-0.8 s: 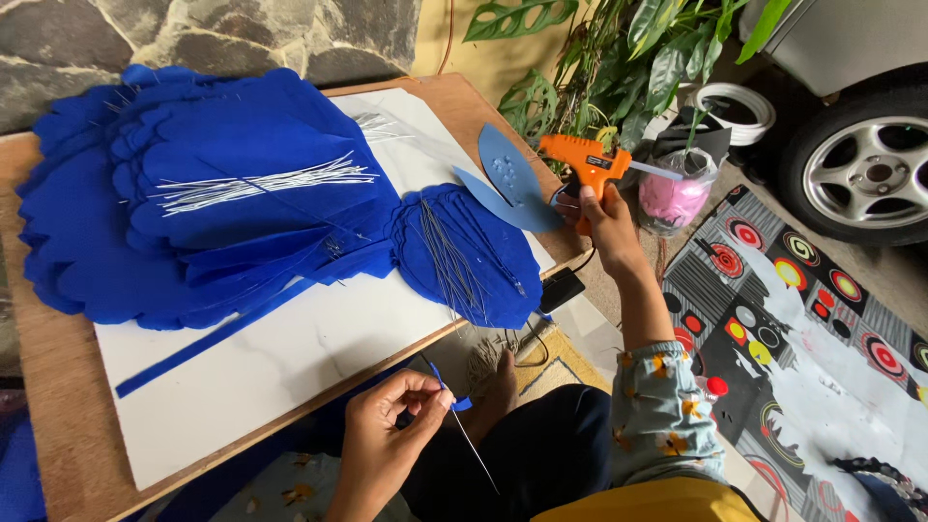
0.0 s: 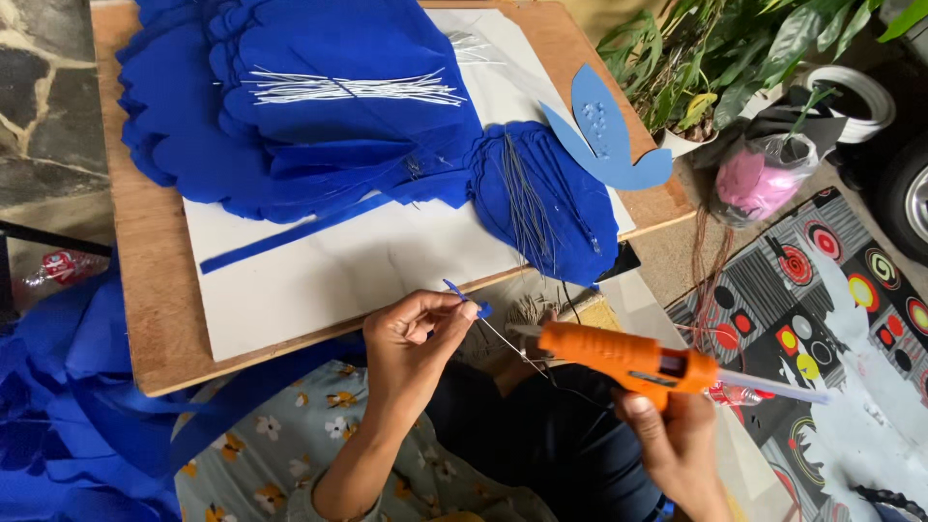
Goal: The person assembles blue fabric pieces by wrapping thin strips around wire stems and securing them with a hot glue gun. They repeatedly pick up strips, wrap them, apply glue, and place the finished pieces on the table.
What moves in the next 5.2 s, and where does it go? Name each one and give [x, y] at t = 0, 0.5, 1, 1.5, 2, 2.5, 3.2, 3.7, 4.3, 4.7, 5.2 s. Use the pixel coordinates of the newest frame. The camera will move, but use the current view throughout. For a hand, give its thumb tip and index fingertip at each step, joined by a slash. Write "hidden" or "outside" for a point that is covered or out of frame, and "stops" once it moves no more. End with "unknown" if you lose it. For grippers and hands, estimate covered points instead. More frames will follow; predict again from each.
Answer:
orange hot glue gun: [638, 362] [613, 367] [612, 373] [614, 377] [614, 380] [615, 380] [670, 312] [689, 128] [646, 126] [662, 130] [662, 130]
wire stem wrapped with blue strip: [483, 318] [492, 326] [490, 327] [490, 328] [490, 328] [488, 327] [490, 327] [503, 345] [500, 339] [506, 346] [509, 347]
left hand: [474, 311]/[468, 309] [481, 316]/[477, 316] [484, 319]/[481, 318] [484, 319]/[479, 318] [483, 318]/[480, 321] [477, 314]/[473, 314] [478, 314]/[472, 315] [490, 330]/[484, 329] [485, 326]/[480, 323] [493, 327]/[486, 325] [498, 332]/[491, 332]
right hand: [634, 397]/[622, 398] [617, 402]/[613, 401] [617, 406]/[621, 383] [619, 408]/[624, 382] [620, 412]/[624, 383] [622, 410]/[627, 379] [675, 350]/[657, 348] [671, 158]/[682, 173] [628, 156]/[655, 166] [641, 281]/[605, 289] [545, 347]/[545, 351]

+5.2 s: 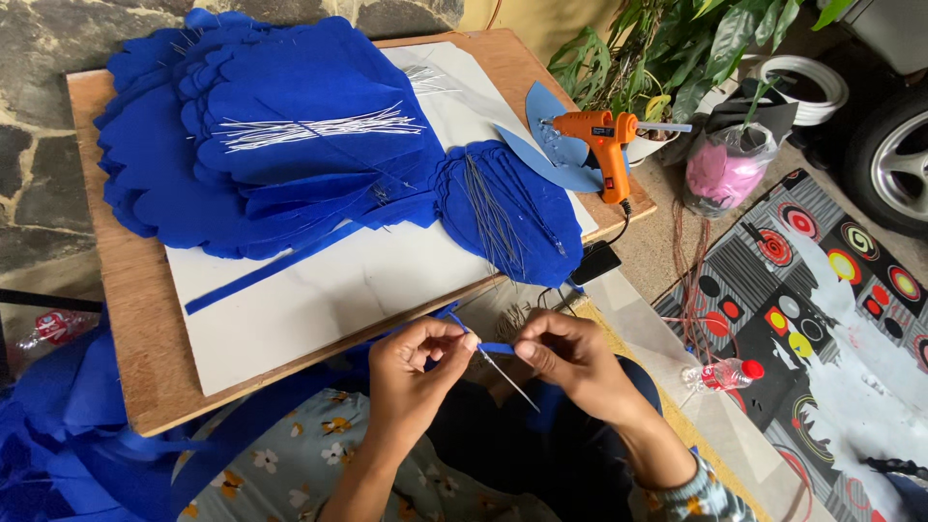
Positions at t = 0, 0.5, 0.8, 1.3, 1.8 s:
wire stem wrapped with blue strip: [486, 354] [486, 343] [489, 350] [502, 375] [500, 398]
left hand: [474, 340]/[467, 341] [474, 338]/[466, 338] [472, 339]/[466, 343] [495, 361]/[482, 370] [497, 377]/[496, 379]
right hand: [518, 349]/[520, 354] [486, 392]/[493, 392] [481, 397]/[481, 396] [515, 359]/[516, 347] [532, 369]/[535, 357]

